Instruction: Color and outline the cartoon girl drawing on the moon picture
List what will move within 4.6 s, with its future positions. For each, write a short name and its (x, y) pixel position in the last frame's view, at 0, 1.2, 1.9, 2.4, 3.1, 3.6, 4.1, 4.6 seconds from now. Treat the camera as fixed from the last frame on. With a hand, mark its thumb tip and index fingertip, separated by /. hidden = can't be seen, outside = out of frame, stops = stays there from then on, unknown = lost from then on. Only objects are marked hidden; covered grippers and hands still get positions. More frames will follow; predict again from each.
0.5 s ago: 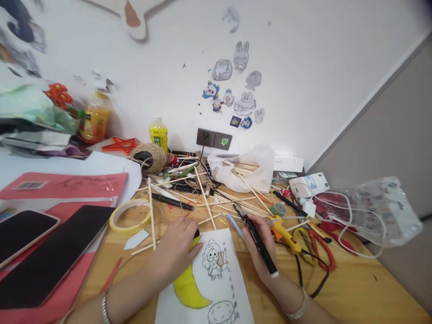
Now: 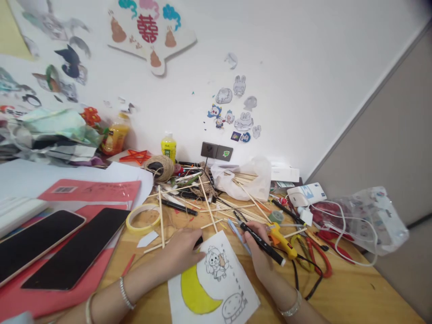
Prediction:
black marker pen: (261, 242) (242, 259) stops
paper with yellow moon and cartoon girl drawing: (210, 282) (211, 292) stops
black marker cap: (198, 242) (203, 250) stops
left hand: (201, 251)/(199, 248) (203, 260)/(204, 255) stops
right hand: (247, 230)/(246, 227) (222, 256)/(224, 266) (223, 257)/(226, 266) (223, 258)/(226, 267) (223, 256)/(227, 267) (222, 255)/(226, 264) stops

